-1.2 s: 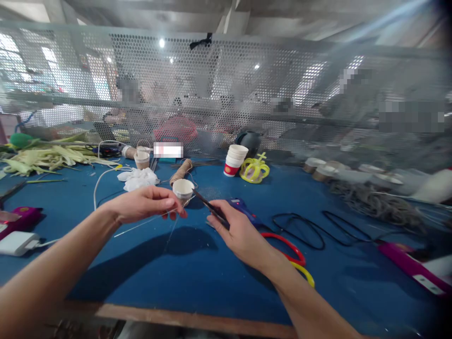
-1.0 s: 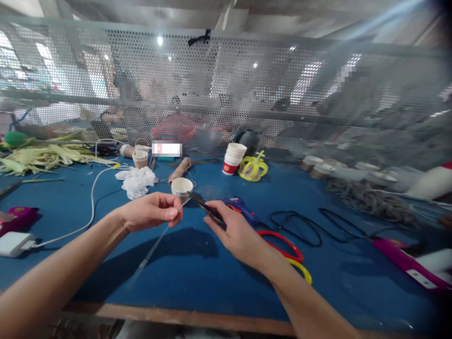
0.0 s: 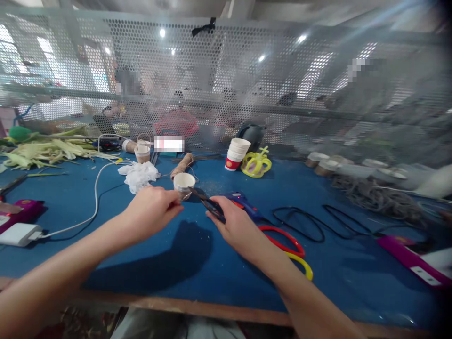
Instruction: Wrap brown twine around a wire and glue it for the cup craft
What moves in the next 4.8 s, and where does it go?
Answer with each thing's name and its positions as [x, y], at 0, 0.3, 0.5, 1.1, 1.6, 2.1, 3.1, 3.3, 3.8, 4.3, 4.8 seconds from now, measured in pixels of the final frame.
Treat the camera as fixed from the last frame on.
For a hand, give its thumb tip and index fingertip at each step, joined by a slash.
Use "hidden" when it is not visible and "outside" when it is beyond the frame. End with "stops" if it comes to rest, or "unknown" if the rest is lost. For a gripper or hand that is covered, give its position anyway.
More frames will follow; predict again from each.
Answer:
thin silver wire: [177, 201] [169, 212] [180, 212] [173, 220] [175, 207] [179, 200] [182, 203] [183, 201] [181, 199] [174, 210] [173, 212]
left hand: [179, 205]/[174, 212] [174, 201]/[178, 213] [187, 212]/[175, 218] [185, 213]/[175, 220] [180, 203]/[170, 211] [177, 204]/[169, 211] [184, 211]/[174, 215] [182, 205]/[174, 212] [183, 208]/[173, 213] [178, 204]/[181, 214] [185, 204]/[182, 208]
right hand: [208, 211]/[207, 203] [208, 211]/[206, 204] [208, 210]/[206, 203] [209, 209]/[206, 203] [205, 210]/[203, 200] [203, 216]/[201, 206] [201, 216]/[197, 210] [203, 215]/[199, 208] [203, 215]/[200, 209] [203, 214]/[197, 207] [200, 216]/[194, 210]

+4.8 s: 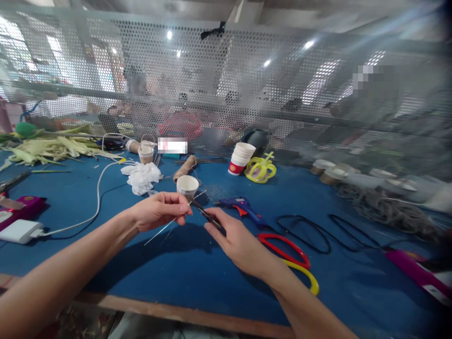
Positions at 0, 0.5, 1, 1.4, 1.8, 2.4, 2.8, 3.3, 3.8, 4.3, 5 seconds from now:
thin silver wire: [177, 217] [178, 216] [181, 214] [186, 206] [179, 216] [181, 215] [185, 207] [185, 208] [185, 213] stops
left hand: [189, 209]/[186, 213] [188, 207]/[185, 215] [185, 208]/[188, 216] [187, 213]/[179, 220] [183, 209]/[184, 222] [185, 209]/[182, 221] [185, 213]/[177, 220] [185, 216]/[178, 223] [185, 218]/[177, 227] [180, 211]/[183, 223] [182, 217]/[178, 226]
right hand: [204, 222]/[198, 214] [202, 224]/[197, 214] [205, 221]/[199, 213] [204, 222]/[201, 216] [204, 224]/[198, 219] [206, 221]/[200, 218] [205, 219]/[202, 216] [206, 218]/[203, 216] [207, 219]/[202, 219] [210, 218]/[205, 220] [209, 219]/[205, 225]

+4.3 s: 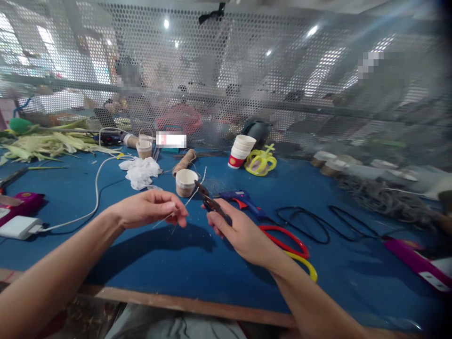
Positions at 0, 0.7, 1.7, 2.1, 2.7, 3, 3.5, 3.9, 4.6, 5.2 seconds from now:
thin silver wire: [186, 204] [185, 205] [188, 199] [192, 195] [192, 197] [191, 197] [192, 197] [195, 192] stops
pliers with dark blue handles: [213, 204] [213, 206] [209, 211] [210, 206] [209, 210] stops
left hand: [178, 204]/[182, 216] [180, 210]/[177, 219] [185, 209]/[181, 214] [187, 210]/[186, 208] [188, 219]/[188, 214] [182, 212]/[185, 223] [184, 210]/[175, 222] [183, 207]/[181, 214] [182, 208]/[177, 214] [177, 206]/[172, 214]
right hand: [209, 210]/[204, 212] [209, 211]/[205, 217] [202, 216]/[197, 210] [206, 212]/[201, 212] [203, 215]/[200, 222] [203, 216]/[201, 224] [203, 219]/[198, 220] [203, 214]/[199, 213] [201, 214]/[199, 215] [200, 214]/[198, 211]

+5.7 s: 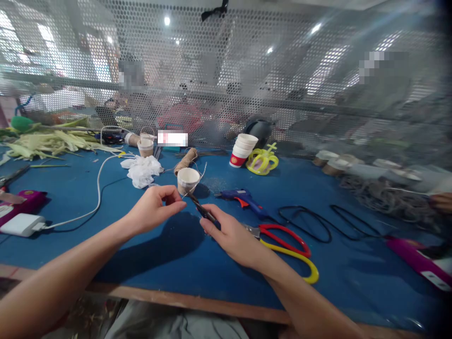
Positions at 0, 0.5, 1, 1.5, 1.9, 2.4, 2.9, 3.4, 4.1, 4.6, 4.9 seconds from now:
thin silver wire: [194, 188] [191, 191] [194, 189] [195, 186] [196, 186] [197, 188] [197, 189] [195, 191] [198, 188] [201, 185] [202, 184]
right hand: [199, 217]/[195, 210] [202, 217]/[198, 221] [202, 214]/[199, 214] [202, 214]/[200, 211] [201, 216]/[198, 212] [199, 218]/[197, 214] [201, 218]/[196, 215] [203, 217]/[197, 216] [203, 215]/[198, 216] [203, 212]/[201, 208] [206, 212]/[200, 211]

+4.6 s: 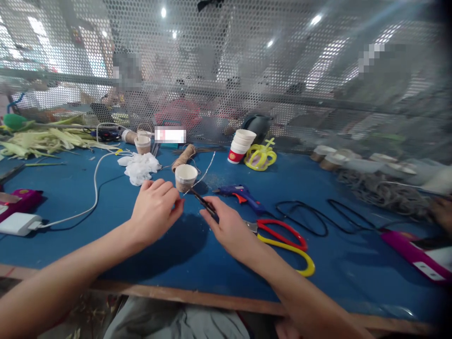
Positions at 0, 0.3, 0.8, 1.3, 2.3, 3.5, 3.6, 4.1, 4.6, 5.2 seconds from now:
thin silver wire: [198, 182] [200, 181] [201, 180] [198, 180] [201, 176] [177, 175] [181, 178] [192, 174] [204, 192] [203, 198]
pliers with dark blue handles: [208, 206] [210, 204] [210, 203] [208, 206] [210, 207] [224, 163] [221, 162] [225, 165] [233, 173] [233, 173]
left hand: [182, 198]/[174, 209] [182, 196]/[179, 207] [185, 198]/[182, 206] [185, 206]/[178, 211] [189, 212]/[183, 220] [175, 186]/[170, 192] [178, 192]/[174, 197] [180, 197]/[177, 201] [193, 216]/[186, 221] [194, 216]/[192, 219]
right hand: [201, 209]/[199, 205] [204, 209]/[198, 208] [202, 208]/[200, 207] [201, 210]/[198, 207] [203, 213]/[203, 221] [220, 165]/[224, 169] [219, 166]/[222, 166] [209, 164]/[209, 170] [194, 198]/[199, 203] [200, 194]/[203, 197]

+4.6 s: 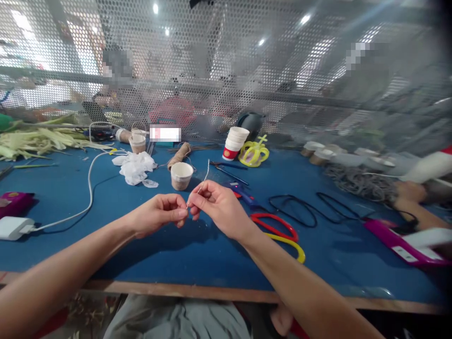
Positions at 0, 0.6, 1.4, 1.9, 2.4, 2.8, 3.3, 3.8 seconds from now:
thin silver wire: [199, 188] [199, 194] [177, 207] [173, 206] [168, 174] [174, 180] [182, 187] [176, 183]
pliers with dark blue handles: [227, 171] [227, 171] [227, 171] [227, 171] [214, 169] [186, 165] [203, 175] [190, 192]
left hand: [189, 212]/[183, 217] [190, 212]/[188, 215] [174, 187]/[171, 189] [174, 184]/[170, 188] [170, 180]/[165, 189] [181, 191]/[177, 195] [184, 194]/[183, 198] [174, 184]/[177, 192]
right hand: [190, 194]/[195, 199] [195, 190]/[199, 193] [176, 213]/[179, 214] [220, 161]/[223, 164] unknown

